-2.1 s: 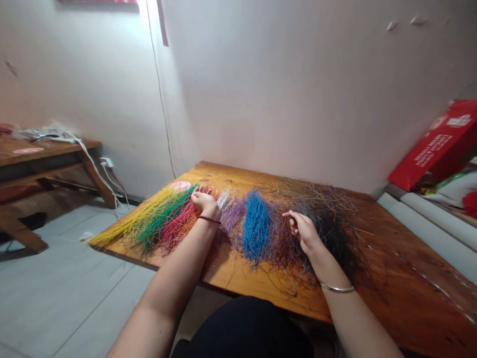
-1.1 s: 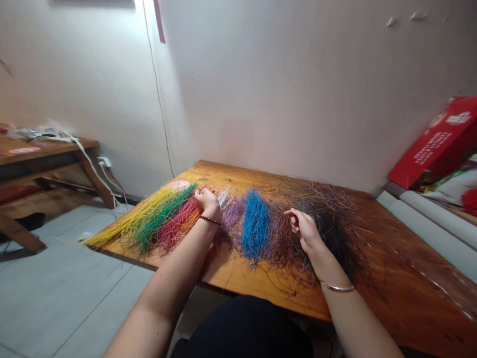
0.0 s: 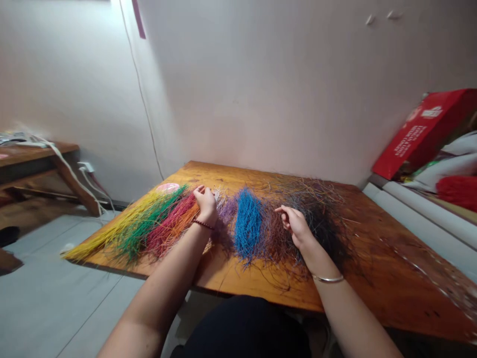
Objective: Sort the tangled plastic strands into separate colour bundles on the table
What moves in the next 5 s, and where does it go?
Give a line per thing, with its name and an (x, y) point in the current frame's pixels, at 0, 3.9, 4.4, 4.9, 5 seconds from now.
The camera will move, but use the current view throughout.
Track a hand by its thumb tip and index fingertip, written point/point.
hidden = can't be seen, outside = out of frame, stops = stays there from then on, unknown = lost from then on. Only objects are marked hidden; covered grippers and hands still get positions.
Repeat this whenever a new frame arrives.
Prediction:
bunch of mixed-colour plastic strands: hidden hidden (278, 138) (246, 180) (246, 185)
left hand: (209, 189)/(204, 187) (246, 201)/(246, 193) (242, 198)/(239, 187) (240, 194)/(244, 184) (242, 193)/(247, 192)

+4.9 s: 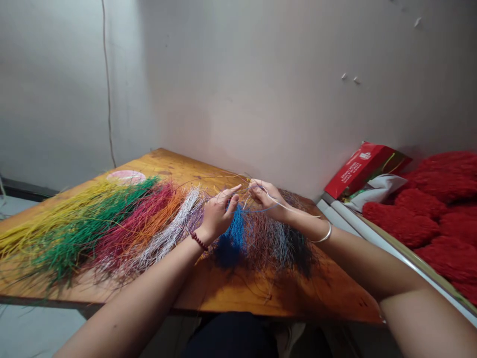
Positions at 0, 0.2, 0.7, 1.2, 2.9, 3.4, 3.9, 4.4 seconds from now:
bunch of mixed-colour plastic strands: (251, 185) (247, 190) (290, 188) (303, 211) (288, 209) (283, 210) (277, 211) (275, 212)
left hand: (237, 198)/(241, 188) (241, 198)/(243, 197) (218, 184)/(222, 186) (213, 184)/(219, 188) (193, 185)/(198, 185) (255, 212)/(257, 205) (257, 220)/(256, 215) (257, 216)/(255, 216)
right hand: (252, 186)/(256, 197) (247, 190)/(251, 200) (289, 189)/(287, 199) (298, 209)/(300, 221) (291, 203)/(292, 215) (287, 203)/(288, 215) (280, 203)/(281, 216) (277, 204)/(280, 217)

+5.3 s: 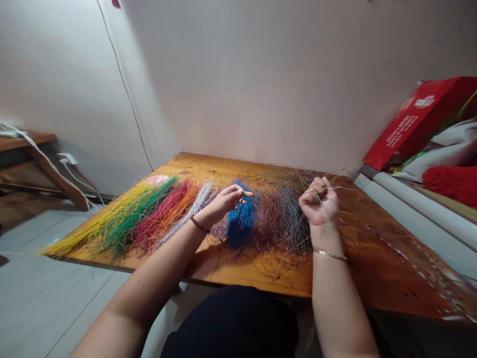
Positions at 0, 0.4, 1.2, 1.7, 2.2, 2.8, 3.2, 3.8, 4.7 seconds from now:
bunch of mixed-colour plastic strands: (322, 186) (333, 188) (347, 192) (345, 192) (344, 191) (343, 191) (343, 191) (341, 191) (335, 190)
left hand: (244, 192)/(241, 196) (257, 210)/(254, 215) (261, 223)/(263, 229) (259, 216)/(260, 219) (254, 205)/(255, 207) (257, 218)/(256, 224) (257, 212)/(255, 217) (257, 210)/(256, 209) (270, 232)/(281, 226)
right hand: (323, 179)/(326, 193) (341, 180)/(340, 194) (358, 183)/(355, 198) (356, 182)/(352, 197) (354, 182)/(352, 198) (352, 182)/(351, 197) (352, 182)/(350, 196) (350, 181)/(349, 196) (342, 180)/(340, 196)

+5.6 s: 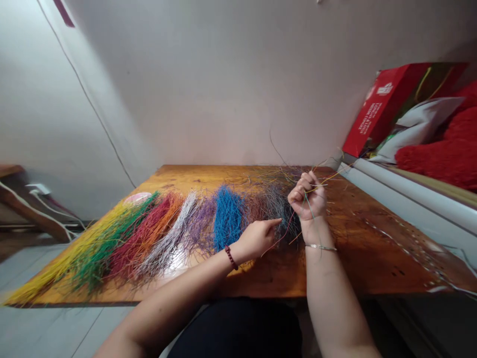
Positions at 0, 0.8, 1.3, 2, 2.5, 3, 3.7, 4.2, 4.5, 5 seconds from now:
bunch of mixed-colour plastic strands: (307, 184) (272, 192) (266, 195) (266, 195) (264, 195) (264, 195) (264, 195) (256, 199) (258, 198) (264, 196)
left hand: (275, 230)/(284, 222) (267, 226)/(273, 220) (252, 198)/(256, 196) (222, 192)/(226, 196) (220, 199)/(218, 202) (221, 199)/(216, 204) (215, 197)/(213, 197) (250, 196)/(249, 195) (246, 196)/(248, 199) (258, 206)/(258, 201)
right hand: (312, 174)/(314, 189) (271, 180)/(279, 194) (262, 185)/(272, 199) (262, 186)/(271, 199) (261, 187)/(271, 199) (261, 187)/(271, 199) (261, 187)/(270, 199) (251, 193)/(259, 205) (252, 191)/(260, 203) (263, 185)/(270, 198)

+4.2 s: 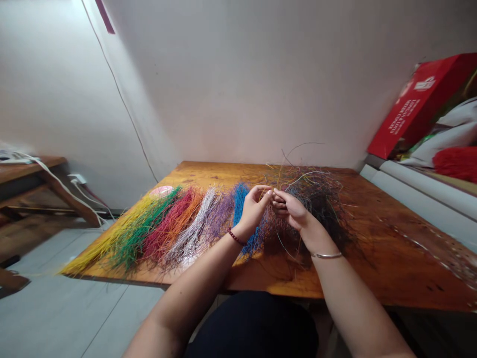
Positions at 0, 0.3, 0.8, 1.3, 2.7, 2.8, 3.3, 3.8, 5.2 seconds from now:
left hand: (274, 193)/(272, 192) (269, 193)/(270, 196) (282, 203)/(282, 198) (284, 204)/(284, 201) (285, 205)/(285, 203) (285, 204)/(284, 202) (280, 200)/(278, 200) (278, 196)/(275, 198) (274, 196)/(270, 202)
right hand: (274, 190)/(282, 202) (275, 188)/(283, 201) (286, 183)/(292, 196) (286, 183)/(293, 195) (286, 183)/(293, 195) (286, 183)/(292, 195) (283, 183)/(291, 196) (283, 184)/(291, 196) (269, 193)/(285, 201)

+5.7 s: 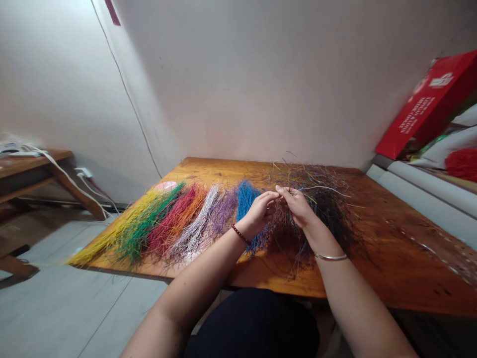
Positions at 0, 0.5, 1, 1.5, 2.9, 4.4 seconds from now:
bunch of mixed-colour plastic strands: (288, 194) (289, 195) (289, 193) (289, 193) (306, 188) (304, 190)
single yellow plastic strand: hidden hidden hidden hidden (285, 193) (119, 205)
left hand: (280, 195)/(277, 199) (278, 196)/(274, 202) (276, 192)/(276, 202) (276, 196)/(271, 201) (276, 194)/(272, 191) (123, 203)/(118, 210)
right hand: (276, 187)/(282, 197) (277, 187)/(284, 199) (283, 183)/(293, 197) (285, 184)/(293, 197) (305, 176)/(312, 191) (298, 178)/(305, 193)

